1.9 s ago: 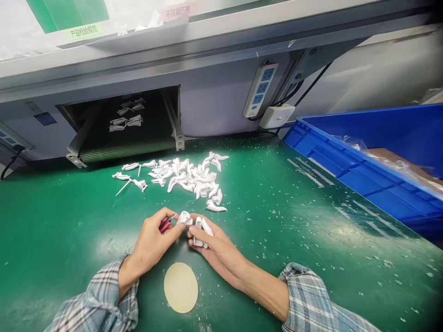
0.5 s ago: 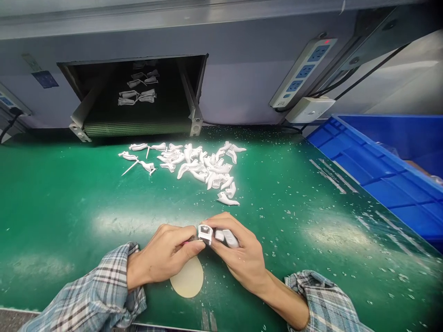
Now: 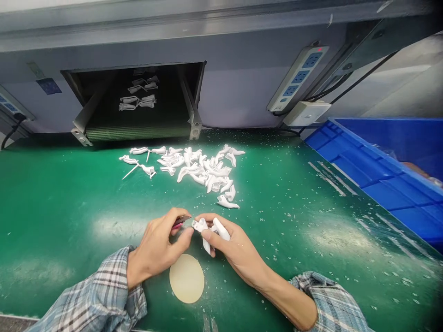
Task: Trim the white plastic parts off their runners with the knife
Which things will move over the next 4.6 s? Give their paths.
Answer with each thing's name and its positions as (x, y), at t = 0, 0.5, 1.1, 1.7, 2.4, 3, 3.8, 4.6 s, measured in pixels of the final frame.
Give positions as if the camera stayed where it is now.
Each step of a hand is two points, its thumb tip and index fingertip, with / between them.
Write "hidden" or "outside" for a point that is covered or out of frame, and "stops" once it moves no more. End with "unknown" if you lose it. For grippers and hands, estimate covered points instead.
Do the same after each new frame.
pink-handled craft knife: (180, 224) (181, 225) (183, 229) (185, 230) (193, 231) (168, 210) (187, 223) (186, 230)
bunch of white plastic parts: (220, 230) (220, 228) (220, 229) (222, 228) (223, 230) (214, 237) stops
left hand: (190, 228)/(189, 223) (194, 230)/(176, 231) (192, 229)/(176, 234) (192, 231)/(178, 237) (193, 234)/(200, 229) (175, 215)/(177, 212) (179, 219)/(181, 229) (200, 246)/(181, 241)
right hand: (201, 229)/(195, 223) (199, 229)/(197, 228) (199, 228)/(198, 228) (203, 224)/(197, 221) (210, 217)/(201, 223) (204, 224)/(199, 238) (205, 225)/(193, 223) (206, 229)/(193, 227)

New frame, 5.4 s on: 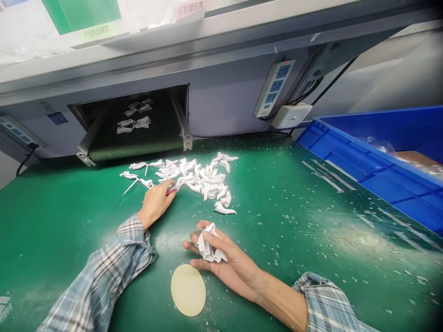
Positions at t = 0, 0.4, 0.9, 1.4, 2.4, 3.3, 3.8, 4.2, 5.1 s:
pink-handled craft knife: (171, 190) (175, 200) (173, 239) (182, 252) (173, 244) (180, 239) (182, 244) (186, 240) (186, 237)
bunch of white plastic parts: (210, 244) (218, 236) (213, 241) (215, 246) (211, 245) (214, 238) (214, 237) (216, 242) (214, 245)
white plastic lever part: (181, 182) (186, 203) (192, 239) (191, 245) (188, 240) (191, 239) (190, 236) (195, 231) (194, 233)
left hand: (175, 191)/(176, 185) (185, 200)/(183, 197) (191, 247)/(184, 240) (194, 252)/(177, 259) (186, 241)/(185, 242) (187, 241)/(172, 246) (187, 245)/(177, 250) (185, 242)/(192, 235) (185, 240)/(190, 234)
right hand: (203, 229)/(199, 229) (201, 227)/(198, 226) (193, 243)/(193, 240) (198, 244)/(194, 238) (190, 251)/(191, 237) (192, 241)/(196, 238) (195, 236)/(192, 234) (203, 224)/(196, 227) (201, 227)/(195, 226)

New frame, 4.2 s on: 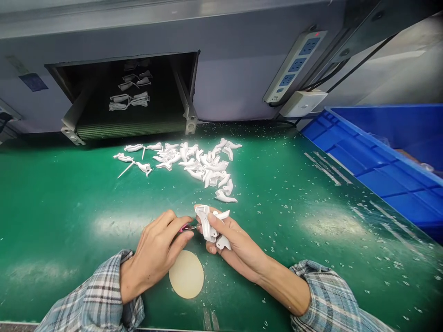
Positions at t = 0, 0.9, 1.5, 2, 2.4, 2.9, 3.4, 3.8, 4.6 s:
pink-handled craft knife: (187, 228) (186, 224) (166, 226) (176, 212) (179, 221) (182, 230) (162, 223) (137, 172) (182, 231)
bunch of white plastic parts: (220, 231) (217, 234) (214, 236) (213, 237) (212, 238) (215, 240) (217, 237) (221, 235) (222, 231)
white plastic lever part: (204, 221) (201, 223) (189, 220) (195, 222) (194, 225) (196, 230) (201, 224) hidden hidden
white plastic lever part: (164, 165) (164, 165) (164, 165) (164, 165) (164, 165) (164, 165) (164, 165) (163, 158) (207, 234)
left hand: (187, 230)/(193, 222) (185, 228)/(190, 221) (186, 221)/(183, 219) (170, 211)/(175, 223) (196, 241)/(181, 228) (198, 247)/(178, 241) (180, 222)/(168, 232) (169, 169)/(171, 168) (193, 236)/(186, 231)
right hand: (207, 213)/(198, 215) (205, 215)/(196, 213) (199, 225)/(192, 213) (200, 220)/(191, 216) (201, 223)/(192, 218) (202, 227)/(192, 224) (204, 221)/(193, 213) (207, 217)/(206, 224) (201, 230)/(198, 226)

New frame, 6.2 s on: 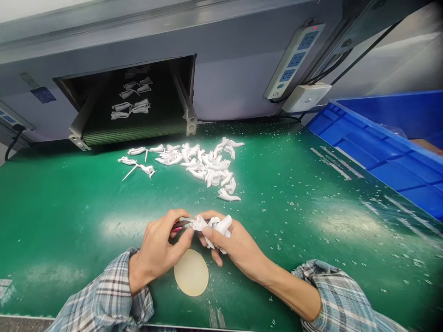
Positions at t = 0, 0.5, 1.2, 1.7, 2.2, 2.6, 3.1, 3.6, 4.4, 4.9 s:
pink-handled craft knife: (178, 227) (183, 225) (184, 226) (192, 229) (191, 228) (194, 229) (191, 224) (175, 231) (186, 221) (185, 224)
left hand: (190, 227)/(189, 221) (193, 228)/(178, 230) (190, 228)/(182, 231) (193, 231)/(197, 227) (192, 231)/(196, 229) (193, 233)/(198, 229) (189, 227)/(188, 224) (188, 224)/(178, 229) (180, 220)/(181, 228) (200, 242)/(185, 231)
right hand: (200, 228)/(194, 222) (201, 225)/(201, 226) (205, 218)/(201, 223) (210, 211)/(208, 223) (208, 214)/(205, 223) (208, 213)/(205, 223) (206, 213)/(200, 224) (203, 222)/(195, 223) (203, 222)/(193, 217) (203, 224)/(193, 219)

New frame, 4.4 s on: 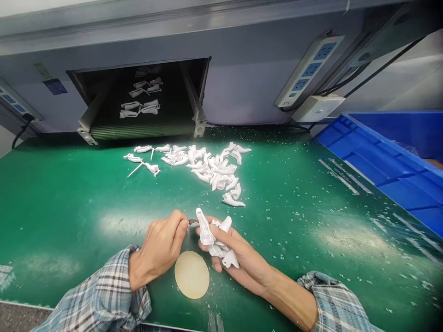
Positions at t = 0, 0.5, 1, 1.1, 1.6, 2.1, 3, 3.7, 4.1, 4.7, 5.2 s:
pink-handled craft knife: (190, 222) (189, 226) (183, 246) (180, 243) (199, 197) (200, 199) (189, 233) (191, 240) (185, 237) (181, 231) (187, 224)
bunch of white plastic parts: (222, 243) (222, 243) (224, 244) (225, 242) (228, 257) (230, 248) (230, 234) (230, 240) (227, 238) (223, 236) (223, 236)
white plastic lever part: (204, 227) (203, 229) (203, 236) (205, 234) (212, 245) hidden hidden hidden hidden hidden hidden
white plastic lever part: (233, 201) (233, 201) (233, 201) (233, 201) (233, 201) (218, 199) (210, 232) (209, 236) (207, 234) (205, 225) (205, 228)
left hand: (185, 221)/(185, 230) (204, 245)/(188, 232) (205, 254)/(184, 256) (202, 245)/(179, 255) (208, 201)/(210, 199) (211, 204)/(212, 198) (202, 236)/(195, 237) (207, 241)/(188, 249) (203, 238)/(190, 242) (193, 228)/(193, 228) (198, 230)/(180, 230)
right hand: (208, 225)/(197, 219) (208, 227)/(198, 221) (208, 234)/(195, 227) (210, 230)/(196, 222) (216, 241)/(200, 237) (214, 254)/(210, 248) (211, 231)/(208, 223) (210, 236)/(206, 227) (208, 235)/(205, 229) (206, 228)/(202, 227) (204, 230)/(207, 231)

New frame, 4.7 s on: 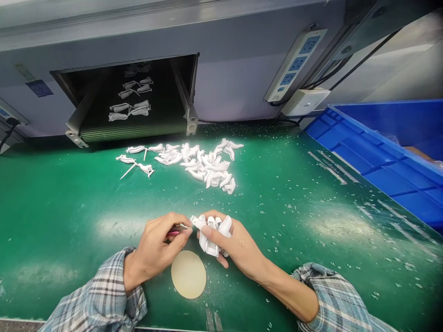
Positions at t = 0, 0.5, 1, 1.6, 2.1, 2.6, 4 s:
pink-handled craft knife: (175, 231) (181, 223) (184, 228) (189, 226) (192, 231) (173, 210) (184, 220)
white plastic lever part: (199, 224) (199, 227) (199, 228) (208, 222) (207, 223) (198, 229) (197, 223)
left hand: (187, 228)/(187, 227) (192, 229)/(175, 230) (192, 229)/(174, 234) (190, 229)/(196, 226) (191, 233)/(199, 229) (175, 217)/(177, 213) (199, 240)/(186, 222)
right hand: (200, 227)/(197, 225) (198, 229)/(202, 230) (198, 231)/(203, 231) (211, 215)/(202, 219) (209, 217)/(199, 213) (201, 221)/(194, 223) (202, 222)/(195, 226)

